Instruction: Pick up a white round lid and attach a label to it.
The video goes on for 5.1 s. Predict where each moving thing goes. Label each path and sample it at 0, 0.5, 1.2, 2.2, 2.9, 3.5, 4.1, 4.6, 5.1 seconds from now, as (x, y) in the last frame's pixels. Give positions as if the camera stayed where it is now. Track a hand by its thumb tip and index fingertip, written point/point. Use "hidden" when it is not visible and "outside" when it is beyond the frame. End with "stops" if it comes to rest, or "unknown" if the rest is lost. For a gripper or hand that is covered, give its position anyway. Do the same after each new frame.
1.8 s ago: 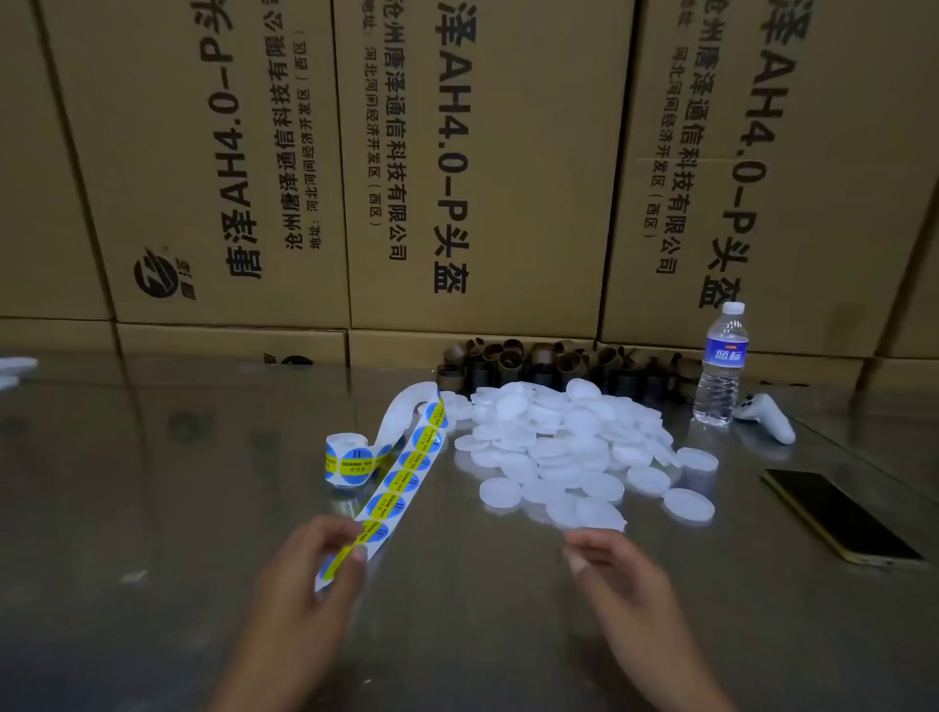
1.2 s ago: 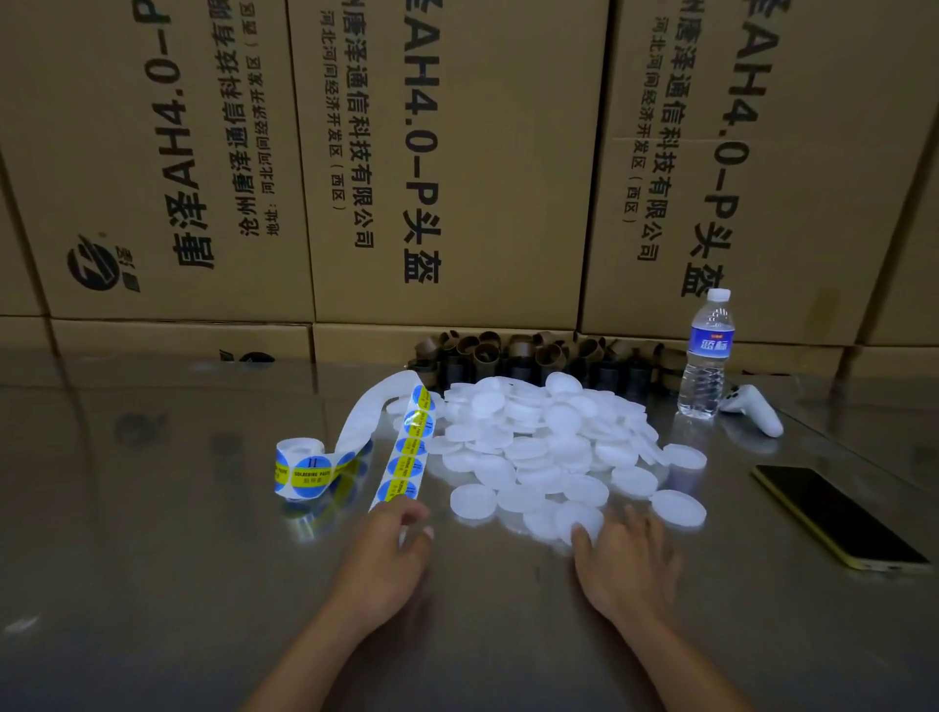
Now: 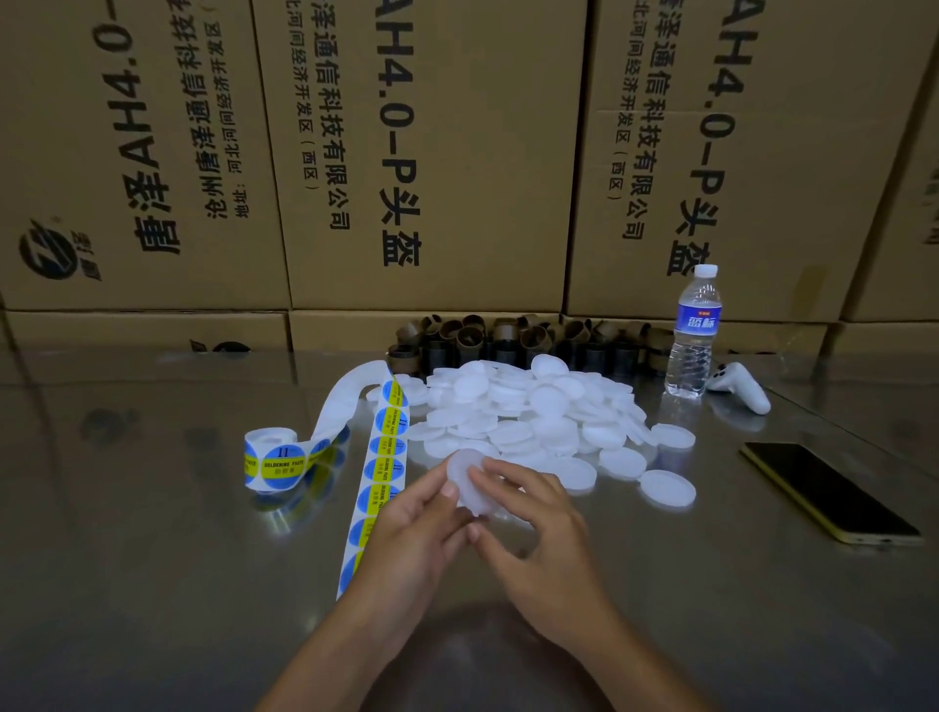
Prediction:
white round lid: (471, 480) (483, 477) (481, 481) (388, 471) (431, 517) (420, 525) (399, 509) (383, 497) (380, 486)
round blue and yellow label: (352, 573) hidden hidden (413, 542) (481, 487) (460, 502) (451, 510) (498, 436) (489, 444)
round blue and yellow label: (367, 533) hidden hidden hidden hidden hidden (439, 464) (429, 497) (417, 525)
round blue and yellow label: (377, 501) hidden hidden hidden hidden hidden hidden hidden (407, 496)
left hand: (458, 484)/(484, 462) (457, 474)/(490, 458) (459, 488)/(473, 473) (395, 454)/(404, 422) (434, 470)/(457, 462) (443, 468)/(458, 477) (431, 470)/(434, 474) (413, 464)/(410, 464) (375, 472)/(396, 451)
right hand: (473, 524)/(467, 464) (498, 480)/(495, 467) (495, 484)/(499, 478) (390, 558)/(409, 559) (455, 491)/(476, 457) (464, 496)/(458, 469) (469, 499)/(462, 503) (495, 458)/(509, 434) (499, 450)/(506, 439)

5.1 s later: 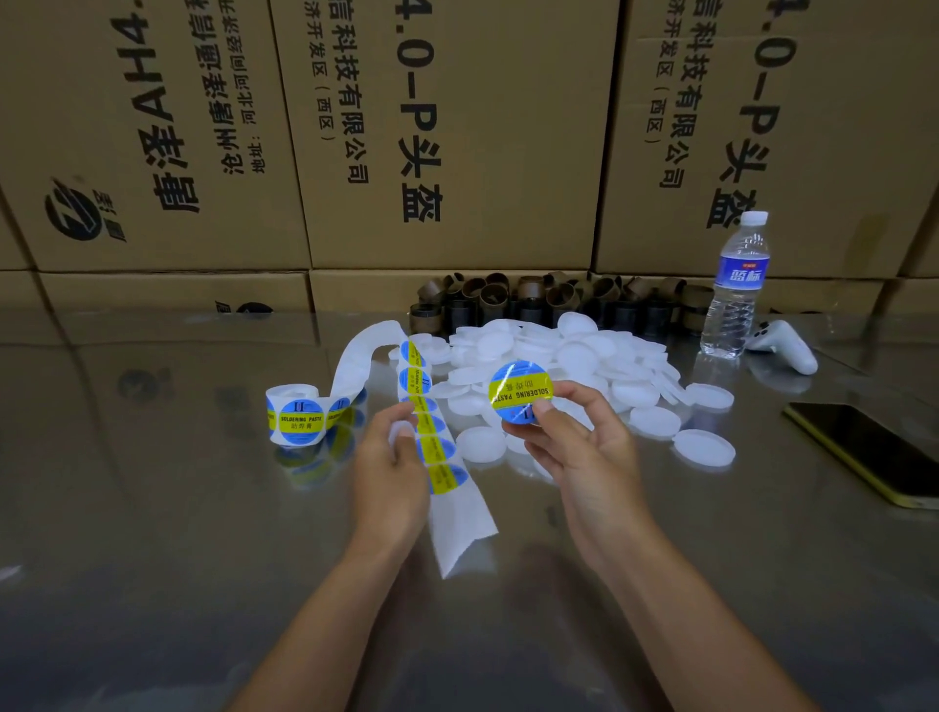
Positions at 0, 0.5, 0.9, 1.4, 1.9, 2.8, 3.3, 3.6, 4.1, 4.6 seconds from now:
white round lid: (405, 439) (460, 452) (462, 449) (464, 445) (469, 442) (469, 442) (467, 441) (478, 443) (483, 443) (490, 433)
round blue and yellow label: (521, 392) (480, 421) (458, 442) (463, 442) (469, 441) (469, 441) (467, 441) (478, 443) (483, 443) (490, 433)
left hand: (400, 425)/(421, 404) (425, 390)/(488, 397) (420, 391)/(478, 392) (427, 390)/(480, 389) (481, 445)/(492, 386) (484, 432)/(488, 386) (478, 424)/(484, 386) (480, 416)/(503, 403) (484, 421)/(491, 428) (500, 440)/(492, 411)
right hand: (530, 402)/(537, 390) (507, 416)/(493, 424) (480, 433)/(467, 438) (482, 431)/(484, 447) (488, 425)/(494, 450) (487, 432)/(491, 443) (484, 429)/(505, 427) (491, 416)/(480, 432) (493, 415)/(490, 424) (504, 416)/(508, 409)

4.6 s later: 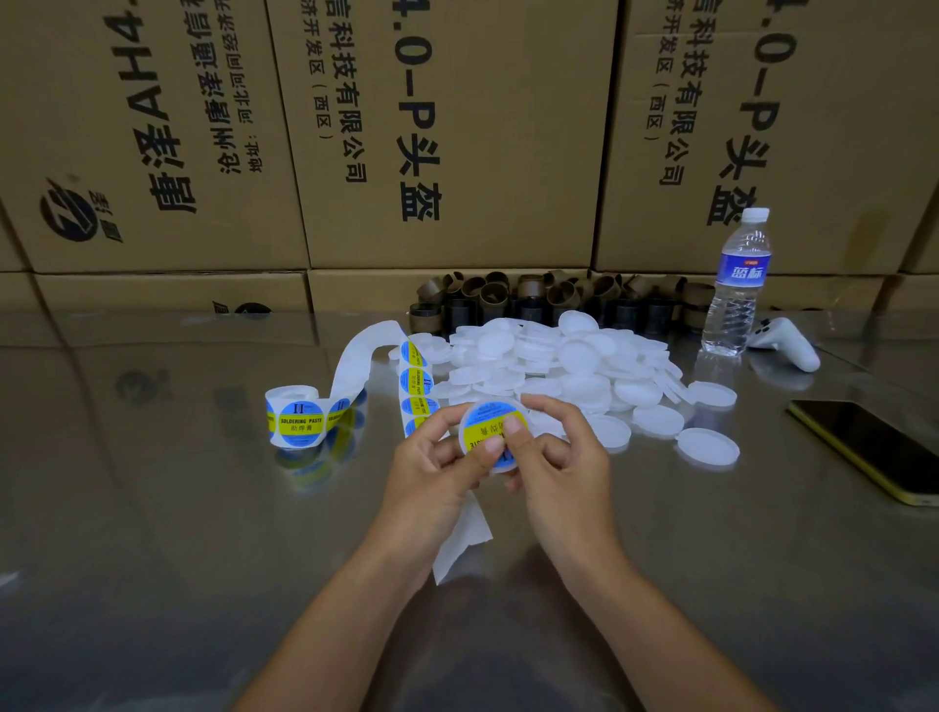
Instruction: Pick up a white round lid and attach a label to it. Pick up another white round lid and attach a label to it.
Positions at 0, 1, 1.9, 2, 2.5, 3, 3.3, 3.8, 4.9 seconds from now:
white round lid: (494, 435) (497, 423) (634, 451) (685, 469) (706, 476) (731, 484) stops
white round lid: hidden hidden (566, 462) (566, 462) (566, 462) (563, 462) (522, 429) (494, 439) (427, 426)
round blue and yellow label: (494, 435) (497, 422) (634, 449) (685, 466) (707, 472) (732, 480) stops
round blue and yellow label: hidden hidden hidden hidden (456, 484) (456, 484) (456, 484) hidden (467, 462)
left hand: (504, 441)/(494, 411) (488, 424)/(483, 398) (484, 435)/(495, 417) (469, 433)/(480, 417) (452, 430)/(465, 420) (461, 432)/(478, 420) (459, 425)/(477, 417) (479, 427)/(483, 413) (426, 409)/(440, 393)
right hand: (507, 416)/(511, 409) (494, 430)/(506, 388) (638, 437)/(644, 427) (687, 453)/(700, 441) (710, 439)/(727, 418) (561, 456)/(583, 451) (521, 428)/(534, 407) (510, 434)/(517, 428) (468, 477)/(480, 402)

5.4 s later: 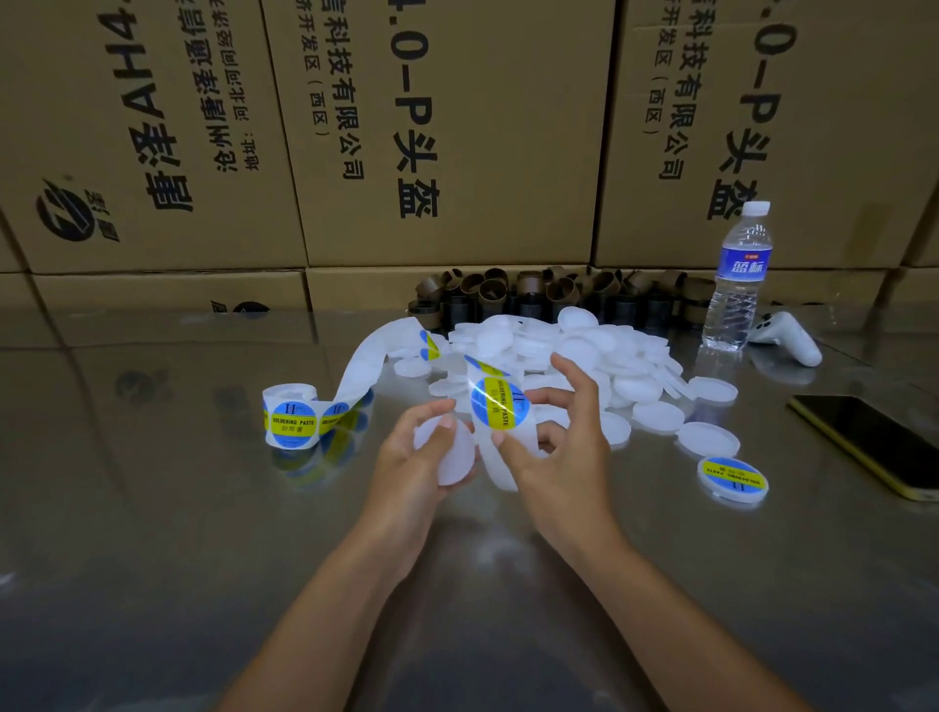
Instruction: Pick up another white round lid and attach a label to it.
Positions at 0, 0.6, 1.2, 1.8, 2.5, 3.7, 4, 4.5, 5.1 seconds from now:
white round lid: (445, 449) (441, 458) (447, 461) (436, 459) (395, 431) (468, 438) (470, 439) (474, 441) (479, 441)
label roll with trailing backing strip: (436, 355) (423, 375) (413, 387) (415, 385) (417, 393) (420, 375) stops
round blue and yellow label: (499, 402) (482, 434) (489, 445) (497, 460) (526, 376) (473, 432) (471, 437) (474, 439) (479, 439)
left hand: (450, 417)/(459, 405) (481, 430)/(486, 413) (483, 412)/(502, 416) (460, 411)/(467, 414) (403, 412)/(406, 388) (421, 388)/(482, 394) (432, 391)/(486, 391) (503, 444)/(496, 390) (481, 419)/(496, 391)
right hand: (497, 431)/(545, 355) (494, 419)/(494, 389) (497, 421)/(490, 411) (521, 432)/(516, 441) (538, 388)/(542, 383) (483, 422)/(498, 424) (481, 424)/(500, 436) (485, 425)/(506, 438) (487, 421)/(517, 437)

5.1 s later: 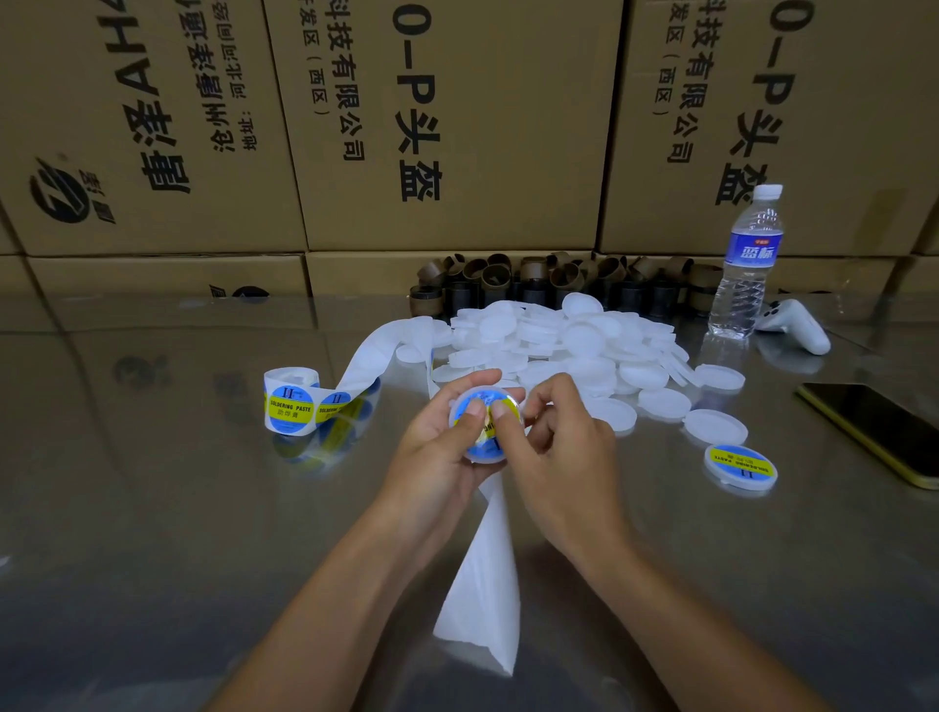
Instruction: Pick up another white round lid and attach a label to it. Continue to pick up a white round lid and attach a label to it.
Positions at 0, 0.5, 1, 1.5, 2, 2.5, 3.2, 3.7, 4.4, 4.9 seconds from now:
white round lid: (486, 424) (483, 429) (500, 403) (498, 401) (506, 403) (489, 401) (661, 440) (667, 451) stops
white round lid: (530, 439) (530, 439) (530, 439) (530, 439) (530, 439) (530, 439) (530, 439) (530, 439) (529, 437) (505, 416)
round blue and yellow label: (486, 423) (483, 429) (500, 402) (497, 400) (506, 403) (489, 401) (661, 438) (668, 447) stops
round blue and yellow label: hidden hidden (482, 468) (480, 473) (482, 471) (470, 466) (436, 476) (437, 479) (444, 482) (444, 482)
left hand: (487, 402)/(502, 375) (487, 404)/(507, 383) (501, 406)/(497, 369) (499, 407)/(500, 376) (500, 399)/(505, 379) (466, 378)/(493, 395) (408, 397)/(430, 390) (416, 392)/(440, 388) (419, 420)/(418, 398) (416, 412)/(421, 390)
right hand: (493, 405)/(524, 422) (497, 396)/(488, 406) (506, 389)/(505, 400) (507, 398)/(505, 384) (516, 380)/(521, 393) (491, 402)/(498, 372) (681, 425)/(689, 430) (541, 417)/(533, 388) (533, 431)/(558, 401) (528, 422)/(529, 410)

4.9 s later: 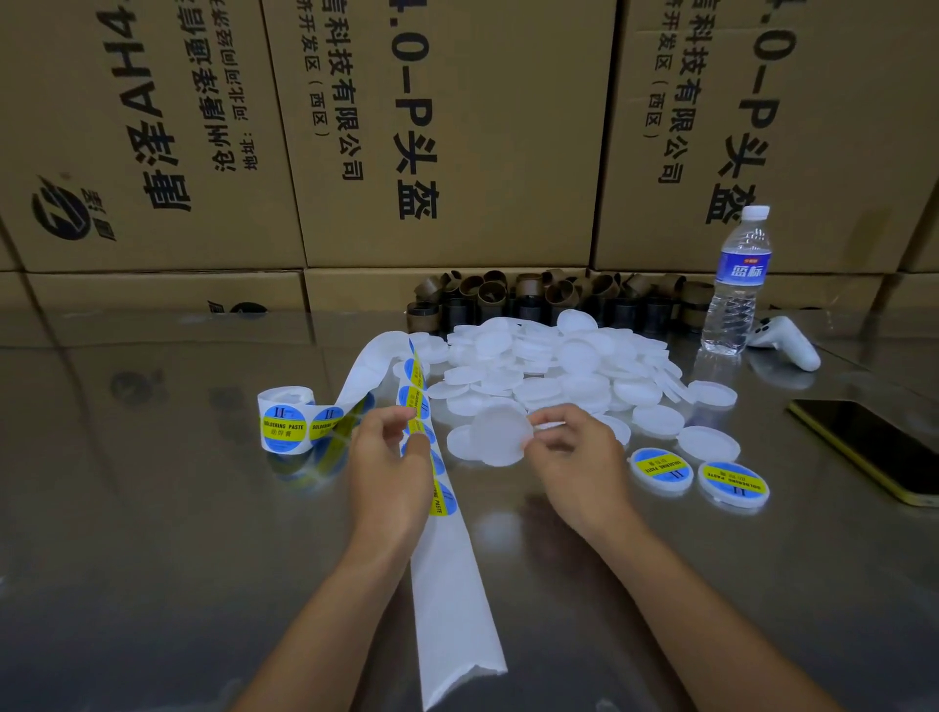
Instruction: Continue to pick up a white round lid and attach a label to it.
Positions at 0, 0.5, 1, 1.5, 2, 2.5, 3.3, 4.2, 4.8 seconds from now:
white round lid: (500, 435) (480, 435) (473, 436) (459, 435) (425, 423) (424, 425) (434, 450) (406, 441) (453, 437)
label roll with trailing backing strip: (414, 398) (414, 398) (414, 398) (414, 398) (414, 398) (404, 374) (420, 385) (422, 398) (420, 380)
round blue and yellow label: (440, 499) (440, 499) (440, 499) (440, 499) (440, 499) (453, 500) (494, 439) (528, 407) (494, 406)
left hand: (413, 430)/(417, 408) (449, 411)/(473, 413) (462, 420)/(462, 399) (462, 413)/(479, 398) (427, 404)/(438, 378) (425, 403)/(434, 375) (460, 409)/(467, 421) (438, 413)/(430, 418) (415, 383)/(469, 386)
right hand: (524, 440)/(524, 428) (514, 442)/(507, 432) (498, 416)/(493, 415) (506, 409)/(495, 420) (440, 497)/(410, 484) (446, 496)/(440, 451) (486, 442)/(492, 423) (554, 401)/(537, 402) (520, 405)/(508, 405)

